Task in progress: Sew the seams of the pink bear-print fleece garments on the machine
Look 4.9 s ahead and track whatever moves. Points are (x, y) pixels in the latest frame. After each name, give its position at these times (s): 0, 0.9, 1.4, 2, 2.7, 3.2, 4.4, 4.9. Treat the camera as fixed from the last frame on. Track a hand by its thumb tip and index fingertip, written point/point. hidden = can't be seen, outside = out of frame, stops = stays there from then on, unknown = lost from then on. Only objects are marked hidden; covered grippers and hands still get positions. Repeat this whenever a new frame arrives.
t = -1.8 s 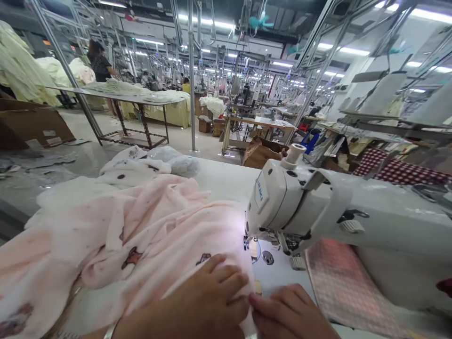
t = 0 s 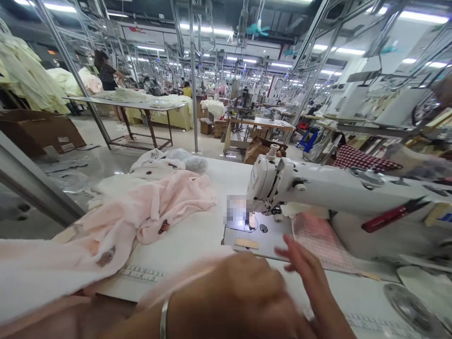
pink bear-print fleece garment: (127, 235) (31, 287) (121, 271) (158, 249) (162, 237) (159, 240) (171, 221) (179, 223)
right hand: (280, 297)/(268, 272) (237, 327)/(211, 270) (267, 251)/(270, 243) (248, 294)/(250, 263) (245, 292)/(234, 289) (261, 300)/(253, 311) (260, 260)/(249, 262) (261, 263)/(251, 264)

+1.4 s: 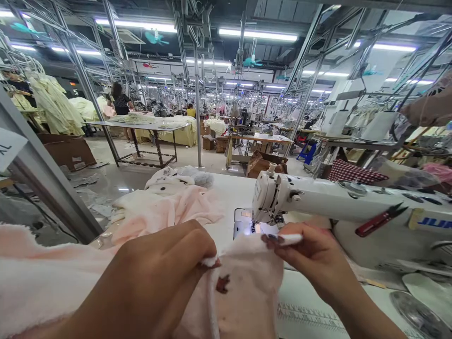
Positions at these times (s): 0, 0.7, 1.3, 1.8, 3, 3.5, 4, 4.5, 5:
pink bear-print fleece garment: (169, 259) (180, 254) (180, 245) (178, 247) (187, 231) (193, 233) (188, 226) (185, 229) (184, 238)
left hand: (201, 253)/(210, 268) (230, 195)/(235, 194) (244, 245)/(245, 248) (246, 247)/(247, 249) (256, 253)/(258, 236) (248, 246)/(255, 244) (247, 223)/(248, 222) (241, 269)/(255, 260) (192, 277)/(208, 255)
right hand: (273, 248)/(275, 243) (259, 297)/(260, 267) (257, 295)/(246, 294) (271, 302)/(265, 313) (268, 266)/(258, 268) (270, 269)/(260, 271) (265, 243)/(257, 239) (190, 299)/(174, 276) (270, 273)/(260, 256)

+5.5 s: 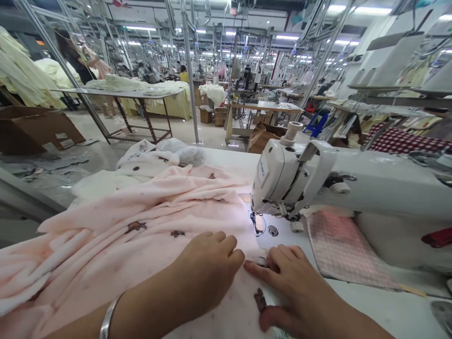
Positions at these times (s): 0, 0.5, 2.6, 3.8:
pink bear-print fleece garment: (152, 245) (156, 243) hidden (166, 235)
left hand: (228, 266)/(230, 270) (232, 251)/(233, 257) unknown
right hand: (258, 324)/(246, 267) (251, 311)/(240, 259) (270, 226)/(274, 227) (264, 270)/(259, 234)

